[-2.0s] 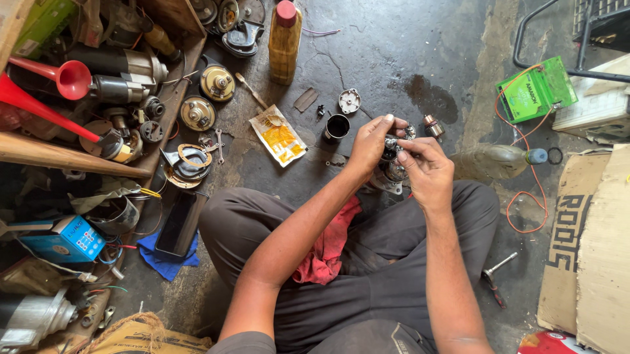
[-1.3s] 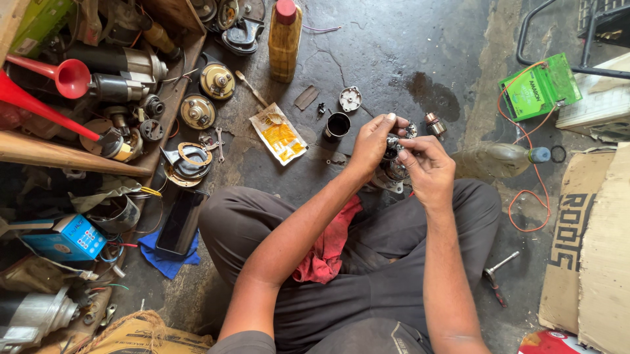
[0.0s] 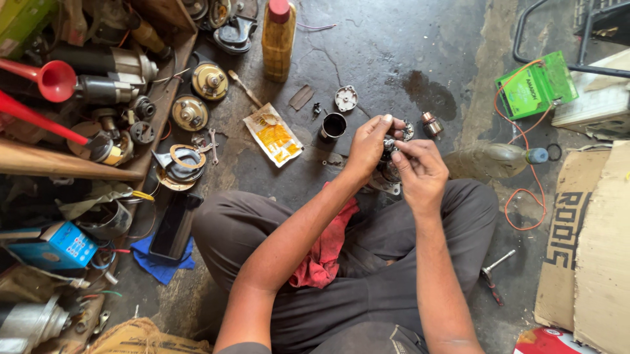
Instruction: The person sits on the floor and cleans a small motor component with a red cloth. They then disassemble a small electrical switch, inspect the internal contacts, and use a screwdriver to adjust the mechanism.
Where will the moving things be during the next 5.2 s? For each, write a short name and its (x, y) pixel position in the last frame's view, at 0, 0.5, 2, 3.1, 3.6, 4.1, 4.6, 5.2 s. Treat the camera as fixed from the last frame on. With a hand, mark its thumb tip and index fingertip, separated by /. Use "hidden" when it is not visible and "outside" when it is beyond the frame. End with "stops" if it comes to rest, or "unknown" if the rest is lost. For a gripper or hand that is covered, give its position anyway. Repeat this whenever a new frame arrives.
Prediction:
right hand: (396, 156)/(401, 146) (408, 160)/(409, 158) (392, 158)/(401, 146) (397, 153)/(399, 144) (395, 153)/(404, 141) (397, 156)/(397, 144) (398, 157)/(403, 147) (398, 144)/(400, 136)

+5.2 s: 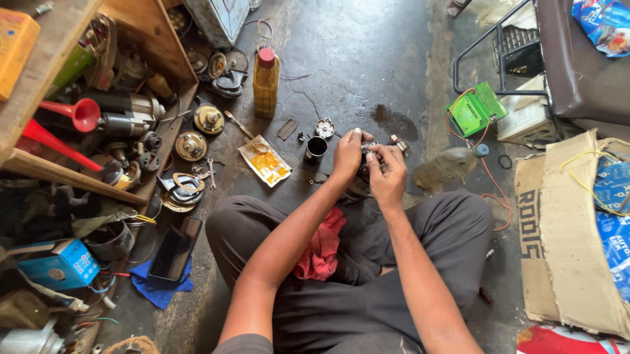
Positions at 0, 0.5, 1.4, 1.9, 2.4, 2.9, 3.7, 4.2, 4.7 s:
metal starter motor with solenoid: (364, 175) (366, 173) (362, 172) (365, 170) (366, 168) (364, 176) (366, 131) (363, 132) (362, 134)
red cloth: (319, 248) (319, 248) (319, 248) (319, 248) (319, 248) (319, 248) (319, 248) (319, 248) (374, 216)
left hand: (357, 127)/(369, 138) (353, 132)/(366, 143) (355, 136)/(368, 149) (355, 137)/(369, 150) (348, 136)/(363, 150) (348, 141)/(360, 158) (343, 101)/(359, 113) (342, 117)/(346, 112) (331, 133)/(332, 133)
right hand: (370, 154)/(372, 148) (368, 156)/(370, 150) (367, 162)/(369, 153) (365, 164)/(369, 156) (388, 195)/(397, 179) (342, 203)/(365, 184) (345, 156)/(367, 137) (323, 252)/(323, 220) (389, 214)/(390, 211)

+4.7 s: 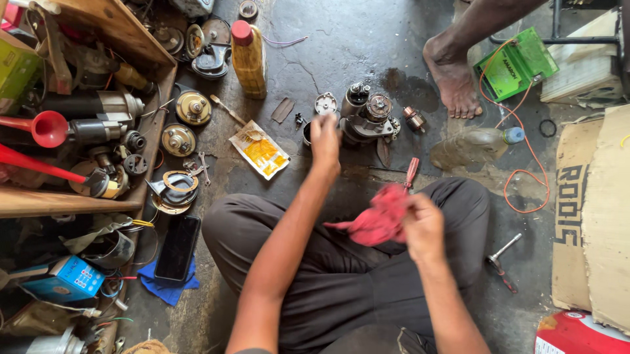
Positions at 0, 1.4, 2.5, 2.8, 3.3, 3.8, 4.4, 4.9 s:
red cloth: (379, 217) (371, 205) (368, 180) stops
round brush holder plate: (394, 127) (394, 127) (394, 131) (392, 163) (410, 211) (407, 206) stops
left hand: (332, 112)/(333, 112) (401, 187)/(409, 183) (325, 136)/(312, 128) (364, 169)/(355, 153) (400, 229)/(413, 205) (402, 221)/(406, 194) (401, 219)/(400, 209) (399, 217)/(402, 206)
right hand: (398, 208)/(400, 205) (393, 172)/(402, 165) (390, 141)/(396, 133) (397, 184)/(402, 175) (415, 236)/(422, 228) (409, 228)/(417, 222) (410, 226)/(425, 215) (414, 221)/(426, 203)

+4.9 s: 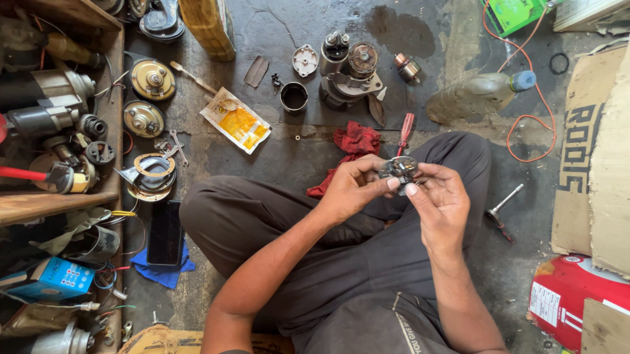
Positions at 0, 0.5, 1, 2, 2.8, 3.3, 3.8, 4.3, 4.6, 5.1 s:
round brush holder plate: (399, 171) (395, 174) (393, 180) (391, 182) (372, 170) (381, 179) (385, 182) (381, 185) (382, 182) (392, 170)
left hand: (394, 183)/(397, 171) (392, 182)/(398, 169) (392, 189)/(397, 178) (392, 187)/(406, 172) (378, 170)/(394, 163) (393, 184)/(403, 169) (394, 190)/(404, 167) (393, 193)/(401, 174) (389, 185)/(393, 171) (388, 178)/(394, 172)
right hand: (410, 187)/(423, 167) (406, 189)/(415, 169) (404, 193)/(412, 175) (401, 190)/(413, 171) (400, 187)/(409, 177) (396, 187)/(407, 175) (399, 189)/(410, 176) (395, 192)/(409, 178) (393, 189)/(406, 174) (402, 177)/(410, 168)

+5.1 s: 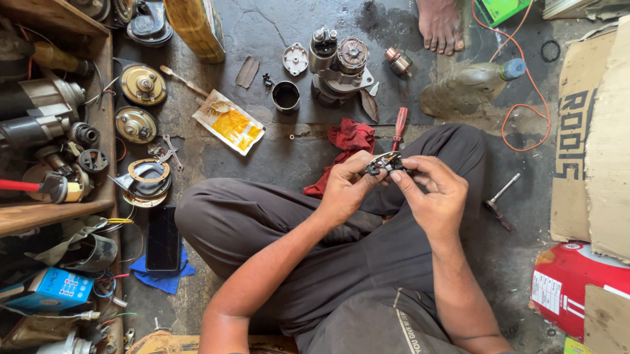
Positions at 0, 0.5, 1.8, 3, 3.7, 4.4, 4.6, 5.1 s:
round brush holder plate: (385, 164) (378, 169) (389, 161) (391, 155) (400, 162) (379, 172) (372, 172) (376, 183)
left hand: (383, 173)/(389, 167) (381, 172)/(386, 159) (383, 172)/(388, 154) (384, 173)/(382, 159) (387, 177)/(389, 156) (376, 170)/(380, 159) (372, 167)/(377, 155) (376, 182)/(378, 164)
right hand: (396, 172)/(404, 162) (391, 176)/(399, 163) (393, 159)/(398, 151) (396, 156)/(402, 151) (406, 159)/(406, 152) (393, 175)/(391, 160) (389, 173)/(388, 155) (386, 184)/(391, 164)

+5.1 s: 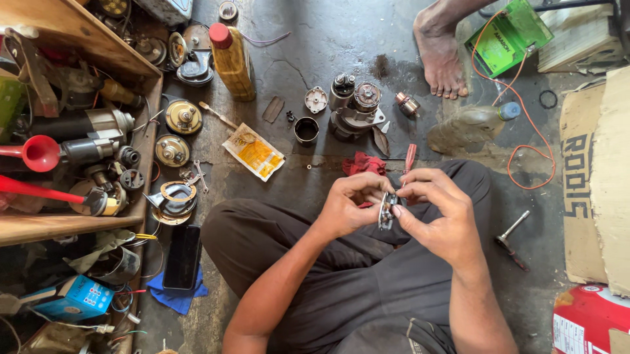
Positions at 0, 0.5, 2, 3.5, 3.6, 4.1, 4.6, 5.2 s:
round brush holder plate: (388, 209) (401, 218) (396, 224) (388, 204) (388, 204) (387, 205) (389, 208) (389, 210)
right hand: (398, 209)/(402, 191) (406, 215)/(410, 198) (400, 219)/(406, 202) (392, 197)/(401, 185) (392, 197)/(401, 185) (393, 201)/(399, 188) stops

